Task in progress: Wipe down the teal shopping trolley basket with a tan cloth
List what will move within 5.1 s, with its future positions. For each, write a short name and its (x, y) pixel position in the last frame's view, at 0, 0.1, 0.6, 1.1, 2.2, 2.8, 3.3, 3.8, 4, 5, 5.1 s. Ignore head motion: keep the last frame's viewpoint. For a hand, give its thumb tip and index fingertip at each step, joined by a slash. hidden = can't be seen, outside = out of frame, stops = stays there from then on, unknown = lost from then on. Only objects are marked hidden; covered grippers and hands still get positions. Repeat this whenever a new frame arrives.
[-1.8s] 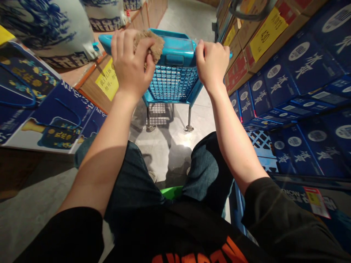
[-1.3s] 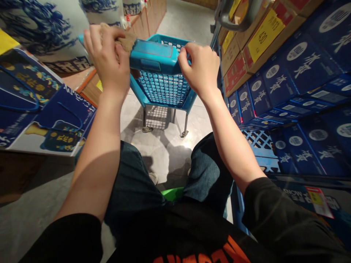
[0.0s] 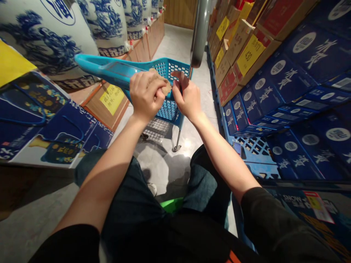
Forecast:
teal shopping trolley: (165, 99) (163, 101) (167, 78) (164, 86) (194, 93) (197, 93) (193, 90) (189, 92) stops
tan cloth: (159, 82) (154, 81) (130, 71) (138, 72) (155, 82) (147, 78) (152, 86) (144, 82) (148, 84) (146, 81) (149, 81)
left hand: (164, 89)/(164, 88) (160, 88)/(158, 88) (123, 68)/(128, 78) (129, 76)/(134, 82) (160, 88)/(159, 87) (151, 82)/(147, 78) (154, 90)/(151, 88) (148, 80)/(143, 80) (149, 81)/(146, 83) (154, 88)/(147, 83) (157, 92)/(150, 86)
right hand: (168, 81)/(165, 78) (163, 82)/(161, 75) (151, 94)/(144, 87) (166, 86)/(168, 94) (156, 96)/(166, 96) (155, 96)/(167, 96) (154, 97)/(163, 93) (152, 97)/(161, 91) stops

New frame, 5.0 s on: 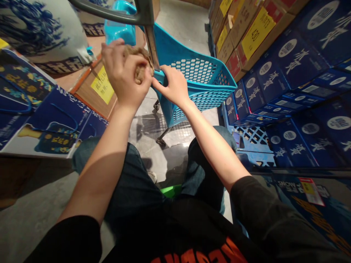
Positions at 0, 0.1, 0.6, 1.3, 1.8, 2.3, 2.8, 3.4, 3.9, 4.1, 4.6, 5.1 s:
tan cloth: (138, 60) (142, 61) (141, 60) (135, 54) (141, 58) (146, 63) (148, 64) (142, 60) (133, 55) (145, 61) (142, 59) (150, 69)
left hand: (147, 69)/(140, 63) (152, 74)/(144, 67) (151, 73)/(149, 70) (137, 62)/(135, 56) (146, 75)/(141, 69) (153, 79)/(148, 74) (155, 78)/(150, 73) (149, 79)/(145, 72) (136, 69)/(133, 61) (150, 79)/(145, 74) (149, 76)/(141, 70) (156, 82)/(149, 76)

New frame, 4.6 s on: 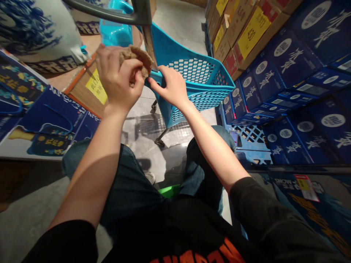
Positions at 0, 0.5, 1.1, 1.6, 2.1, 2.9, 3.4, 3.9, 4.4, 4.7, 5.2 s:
tan cloth: (137, 58) (145, 68) (133, 57) (143, 67) (138, 59) (118, 50) (135, 57) (139, 59) (140, 64) (124, 54) (120, 56)
left hand: (145, 75)/(137, 69) (152, 82)/(144, 75) (142, 72)/(132, 66) (149, 83)/(143, 78) (145, 73)/(139, 70) (122, 52)/(121, 55) (142, 68)/(137, 66) (139, 69)/(135, 69) (142, 73)/(141, 70) (125, 61)/(124, 55) (122, 59)/(119, 54)

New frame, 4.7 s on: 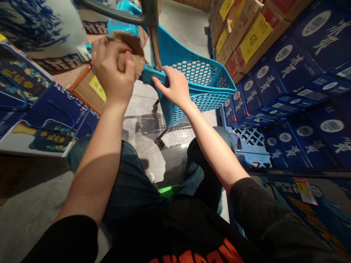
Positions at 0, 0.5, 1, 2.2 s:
tan cloth: (131, 54) (127, 56) (142, 63) (127, 47)
left hand: (131, 61)/(130, 56) (129, 59)/(126, 54) (145, 76)/(141, 69) (108, 36)/(123, 37)

